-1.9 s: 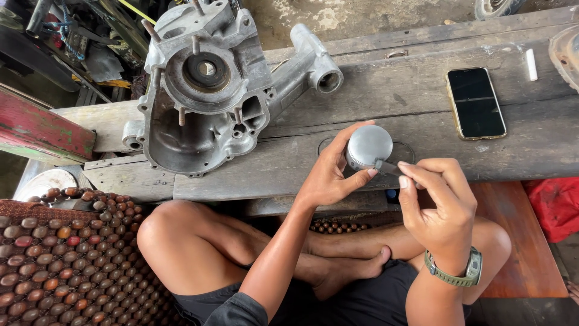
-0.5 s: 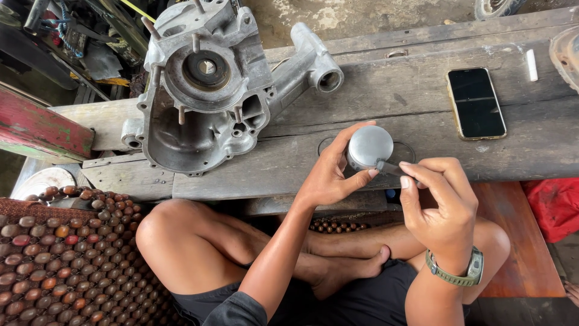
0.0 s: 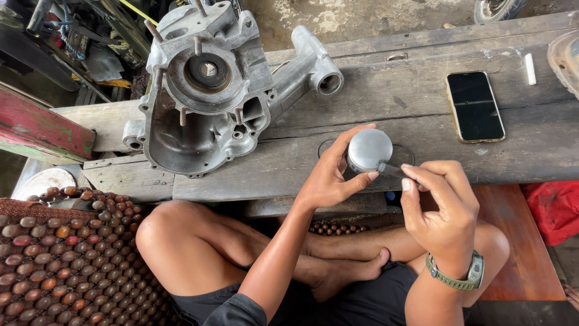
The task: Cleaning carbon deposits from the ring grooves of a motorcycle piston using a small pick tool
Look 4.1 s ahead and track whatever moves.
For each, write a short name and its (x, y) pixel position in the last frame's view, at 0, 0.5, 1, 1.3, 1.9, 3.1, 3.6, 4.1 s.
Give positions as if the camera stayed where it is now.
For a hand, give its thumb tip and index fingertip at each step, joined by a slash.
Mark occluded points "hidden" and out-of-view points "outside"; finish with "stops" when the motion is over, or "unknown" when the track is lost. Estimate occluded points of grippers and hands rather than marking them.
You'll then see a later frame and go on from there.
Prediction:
silver motorcycle piston: (368, 151) (369, 151) (370, 150) (370, 151) (372, 152) (374, 156) (376, 156) (382, 158)
flat dark metal scraping tool: (395, 171) (395, 171) (398, 169) (400, 170) (395, 173) (407, 172) (402, 177) (409, 174)
left hand: (373, 178)/(372, 128) (373, 178)/(372, 127) (374, 178)/(372, 128) (374, 178)/(373, 128) (375, 180)/(375, 129) (382, 180)/(378, 133) stops
right hand: (408, 180)/(406, 167) (406, 179)/(405, 166) (409, 178)/(408, 166) (411, 178)/(410, 165) (408, 181)/(405, 168) (424, 174)/(415, 168) (419, 179)/(410, 171) (427, 178)/(416, 171)

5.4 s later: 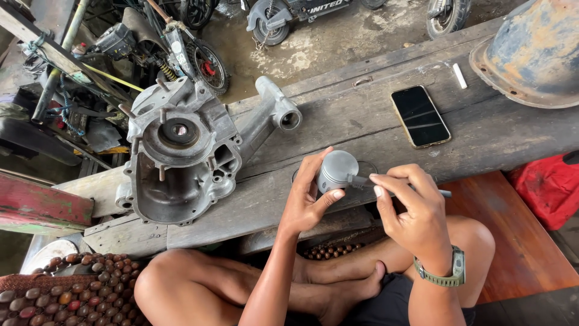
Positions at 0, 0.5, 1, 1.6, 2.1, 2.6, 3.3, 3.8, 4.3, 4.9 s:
flat dark metal scraping tool: (365, 182) (359, 188) (366, 183) (362, 181) (357, 185) (357, 186) (357, 186) (352, 190) (359, 182) (355, 186)
right hand: (381, 184)/(369, 179) (373, 189)/(365, 184) (382, 184)/(370, 178) (375, 186)/(366, 178) (368, 189)/(360, 181) (369, 190)/(360, 182) (369, 190)/(360, 182) (364, 194)/(354, 187) (370, 189)/(360, 181) (365, 192)/(357, 184)

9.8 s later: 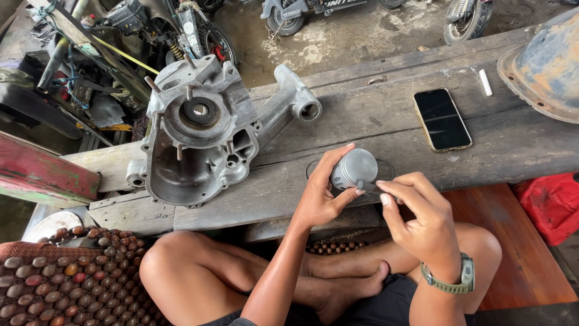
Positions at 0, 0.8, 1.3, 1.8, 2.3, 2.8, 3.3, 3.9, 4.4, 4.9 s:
silver motorcycle piston: (354, 170) (354, 171) (355, 171) (357, 174) (356, 175) (354, 174) (357, 176) (359, 180) stops
flat dark metal scraping tool: (373, 188) (374, 191) (376, 189) (373, 192) (374, 192) (374, 194) (373, 193) (381, 187) (387, 183) (378, 191)
left hand: (365, 190)/(352, 147) (363, 195)/(354, 149) (362, 196)/(357, 150) (361, 198)/(359, 153) (362, 199)/(359, 153) (361, 197)/(357, 152) (358, 201)/(361, 155) (360, 201)/(368, 165) (359, 203)/(369, 166) (361, 205)/(364, 160)
right hand: (386, 193)/(376, 185) (387, 200)/(380, 186) (389, 198)/(384, 185) (385, 202)/(380, 188) (388, 203)/(383, 188) (388, 203)/(384, 188) (388, 204)/(382, 189) (393, 195)/(389, 181) (399, 192)/(396, 179) (389, 198)/(384, 186)

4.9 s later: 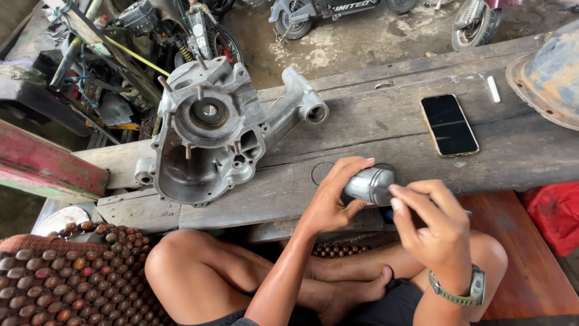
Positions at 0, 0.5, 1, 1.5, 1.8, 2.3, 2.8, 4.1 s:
flat dark metal scraping tool: (386, 193) (383, 197) (400, 185) (395, 189) (401, 185) (395, 189) (386, 195) (395, 187)
right hand: (397, 201)/(392, 188) (394, 207)/(389, 192) (413, 194)/(408, 181) (407, 197)/(403, 184) (413, 194)/(410, 180) (406, 197)/(403, 184) (397, 204)/(392, 189) (406, 194)/(403, 181)

